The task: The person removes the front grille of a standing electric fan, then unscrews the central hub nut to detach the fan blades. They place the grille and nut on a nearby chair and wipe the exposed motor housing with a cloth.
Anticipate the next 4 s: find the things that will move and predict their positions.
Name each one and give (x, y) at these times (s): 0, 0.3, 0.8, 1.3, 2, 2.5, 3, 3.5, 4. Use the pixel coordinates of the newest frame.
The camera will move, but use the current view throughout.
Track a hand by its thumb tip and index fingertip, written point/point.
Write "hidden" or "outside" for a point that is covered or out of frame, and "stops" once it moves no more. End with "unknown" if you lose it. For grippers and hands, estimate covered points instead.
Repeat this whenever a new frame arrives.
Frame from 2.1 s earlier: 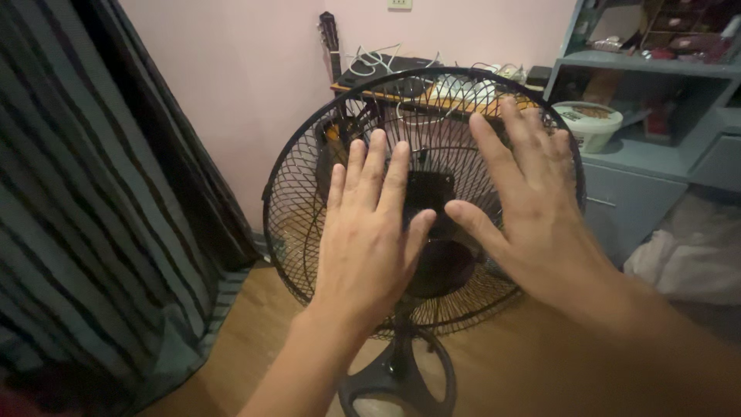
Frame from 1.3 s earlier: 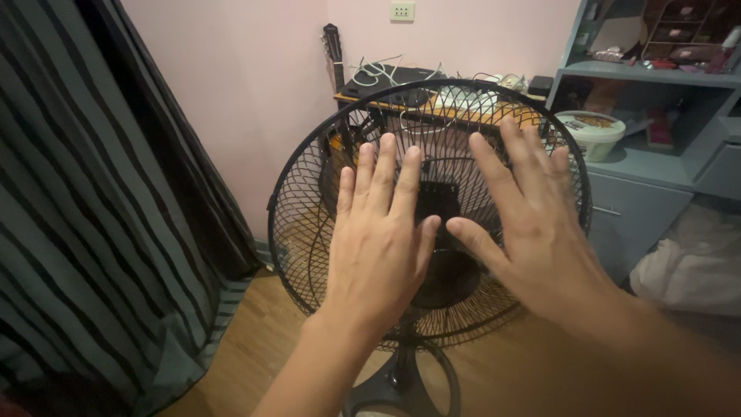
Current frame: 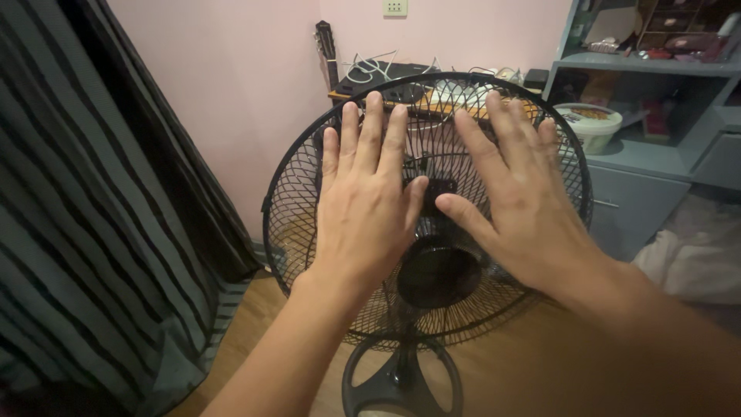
black wire front fan grille: (433, 232) (433, 232) (433, 232) (456, 233) (408, 233) (383, 235) (386, 236) (384, 239) (427, 229)
black standing fan with rear cage: (431, 205) (431, 205) (431, 205) (475, 219) (418, 213) (390, 215) (387, 216) (380, 220) (402, 209)
left hand: (421, 178)/(396, 106) (425, 171)/(397, 101) (435, 194)/(406, 130) (510, 208)/(520, 138) (552, 217)/(564, 159) (541, 227)/(537, 144) (548, 228)/(538, 158) (552, 227)/(550, 150) (377, 104)/(331, 83)
right hand: (442, 201)/(465, 114) (444, 187)/(469, 100) (541, 196)/(552, 150) (590, 217)/(597, 183) (557, 208)/(538, 201) (535, 221)/(525, 226) (540, 222)/(531, 233) (541, 236)/(526, 232) (547, 222)/(533, 224)

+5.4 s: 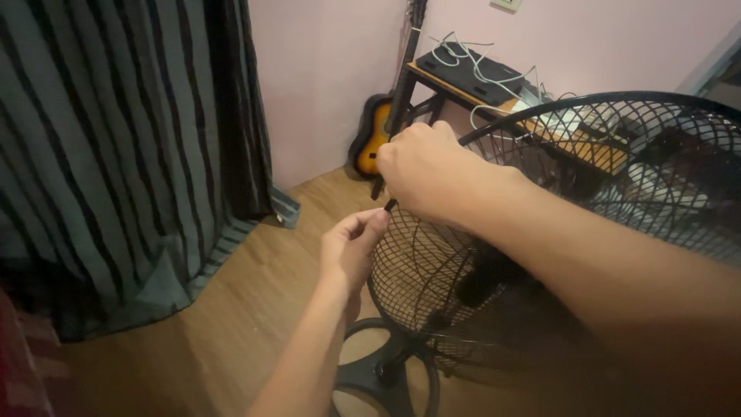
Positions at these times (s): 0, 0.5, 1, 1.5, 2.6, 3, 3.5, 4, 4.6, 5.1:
black wire front fan grille: (556, 255) (560, 261) (577, 259) (543, 244) (485, 272) (492, 277) (481, 281) (483, 280) (496, 264) (527, 254)
black standing fan with rear cage: (509, 249) (513, 252) (547, 237) (576, 233) stops
left hand: (384, 214)/(390, 216) (384, 217)/(387, 226) (380, 209)/(382, 214) (351, 257)/(372, 252) (389, 329)/(408, 317) (397, 302)/(423, 289) (391, 314)/(411, 294) (386, 311)/(405, 292) (343, 292)/(372, 269) (362, 280)/(375, 282)
right hand: (402, 185)/(408, 176) (390, 171)/(392, 147) (637, 263)/(649, 240) (603, 357)/(602, 374) (511, 364)/(509, 358) (518, 390)/(507, 383) (536, 386)/(521, 379) (527, 368)/(507, 361) (590, 375)/(538, 360) (622, 383)/(569, 371)

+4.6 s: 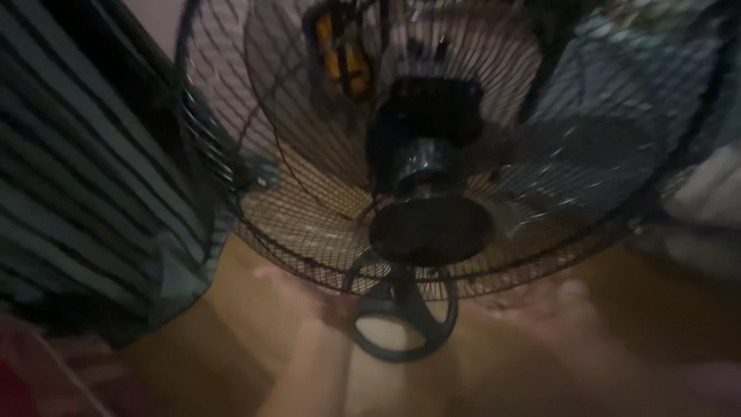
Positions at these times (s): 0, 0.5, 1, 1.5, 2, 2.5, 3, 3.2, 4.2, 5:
black wire front fan grille: (434, 180) (456, 163) (475, 169) (467, 165) (477, 167) (489, 169) (500, 194) (510, 251) outside outside
left hand: (260, 264)/(300, 227) (261, 248)/(300, 241) (263, 248)/(297, 237) (319, 268)/(339, 263) (332, 277)/(342, 264) (322, 260)/(324, 253) (306, 266)/(310, 257) (261, 272)/(318, 263) outside/(222, 363) (532, 332)/(542, 282)
right hand: (569, 269)/(514, 267) (596, 273)/(541, 273) (622, 266)/(568, 270) (586, 264)/(546, 254) (587, 249)/(548, 248) (617, 264)/(576, 262) (620, 271)/(584, 267) (630, 282)/(591, 280) (710, 347)/(630, 322) outside

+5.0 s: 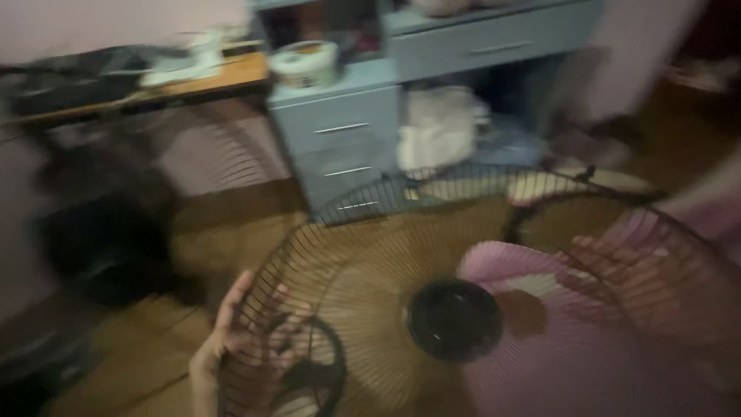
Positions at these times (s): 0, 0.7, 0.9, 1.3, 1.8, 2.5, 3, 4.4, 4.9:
black wire front fan grille: (454, 320) (573, 284) (565, 293) (575, 301) (559, 323) (539, 313) (578, 286) hidden hidden
translucent dark fan blades: (122, 272) hidden hidden hidden hidden hidden hidden (195, 217) (196, 216)
left hand: (232, 316)/(249, 280) (456, 241)/(457, 212) (459, 258)/(452, 231) (469, 276)/(460, 258) (470, 282)/(459, 264) (421, 292)/(420, 271) (294, 259)/(293, 249) (174, 208)/(175, 186) (207, 254)/(196, 217)
right hand: (619, 255)/(592, 256) (726, 321)/(721, 320) (711, 334)/(700, 330) (710, 332)/(710, 324) (701, 407)/(701, 402) (644, 306)/(657, 286) (445, 218)/(440, 190) (188, 235)/(230, 216) (202, 232)/(232, 231)

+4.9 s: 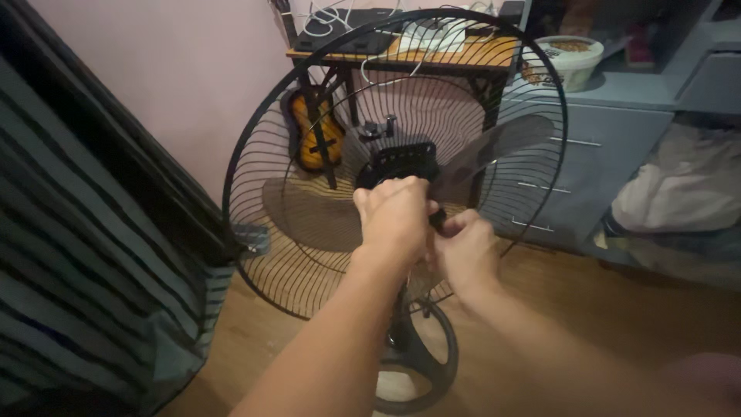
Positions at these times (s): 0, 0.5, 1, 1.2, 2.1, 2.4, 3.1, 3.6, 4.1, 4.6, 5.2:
black standing fan with rear cage: (396, 168) (390, 164) (387, 166) (390, 162) (376, 165) (382, 168) stops
translucent dark fan blades: (417, 206) (417, 211) (422, 214) (428, 212) (423, 211) (423, 216) (426, 216) stops
left hand: (424, 250)/(425, 211) (434, 203)/(418, 190) (424, 200)/(414, 191) (428, 200)/(418, 189) (428, 208)/(408, 202) (427, 210)/(410, 200) (429, 209)/(412, 201) (432, 206)/(410, 205) (431, 210)/(409, 207) (434, 207)/(413, 206) (429, 210)/(418, 207)
right hand: (423, 226)/(442, 233) (425, 233)/(443, 241) (427, 239)/(448, 226) (431, 236)/(458, 221) (474, 207)/(448, 232) (443, 216)/(452, 229) (455, 217)/(462, 240) (431, 247)/(459, 221) (436, 228)/(461, 230) (464, 222)/(475, 228) (439, 243)/(461, 235)

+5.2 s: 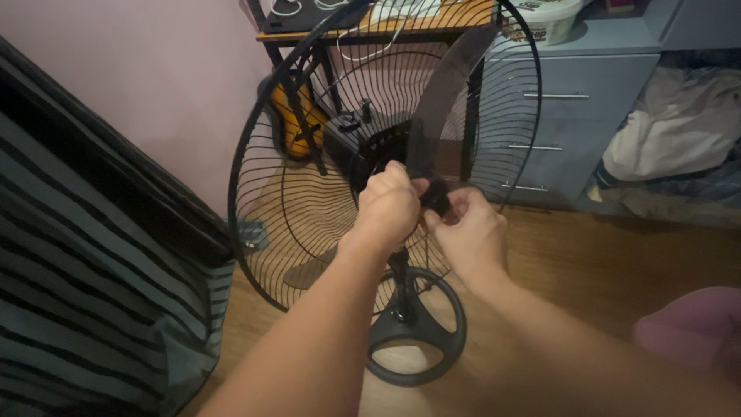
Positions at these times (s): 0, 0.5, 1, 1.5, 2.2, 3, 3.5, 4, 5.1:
translucent dark fan blades: (417, 192) (414, 193) (415, 194) (417, 197) (410, 194) (401, 198) (405, 199) (406, 204) (405, 205)
black hub nut: (437, 199) (433, 203) (434, 204) (434, 209) (429, 203) (419, 209) (422, 209) (419, 218) (420, 217)
left hand: (416, 184)/(405, 182) (419, 183)/(400, 186) (420, 184)/(403, 186) (419, 188)/(408, 190) (416, 194)/(397, 185) (400, 194)/(395, 185) (409, 191)/(396, 185) (408, 195)/(395, 188) (406, 202)/(398, 188)
right hand: (429, 216)/(450, 206) (452, 193)/(449, 238) (426, 224)/(443, 196) (448, 198)/(443, 203) (415, 216)/(442, 186) (403, 227)/(433, 207) (409, 227)/(429, 223) (436, 211)/(406, 241) (418, 211)/(420, 214)

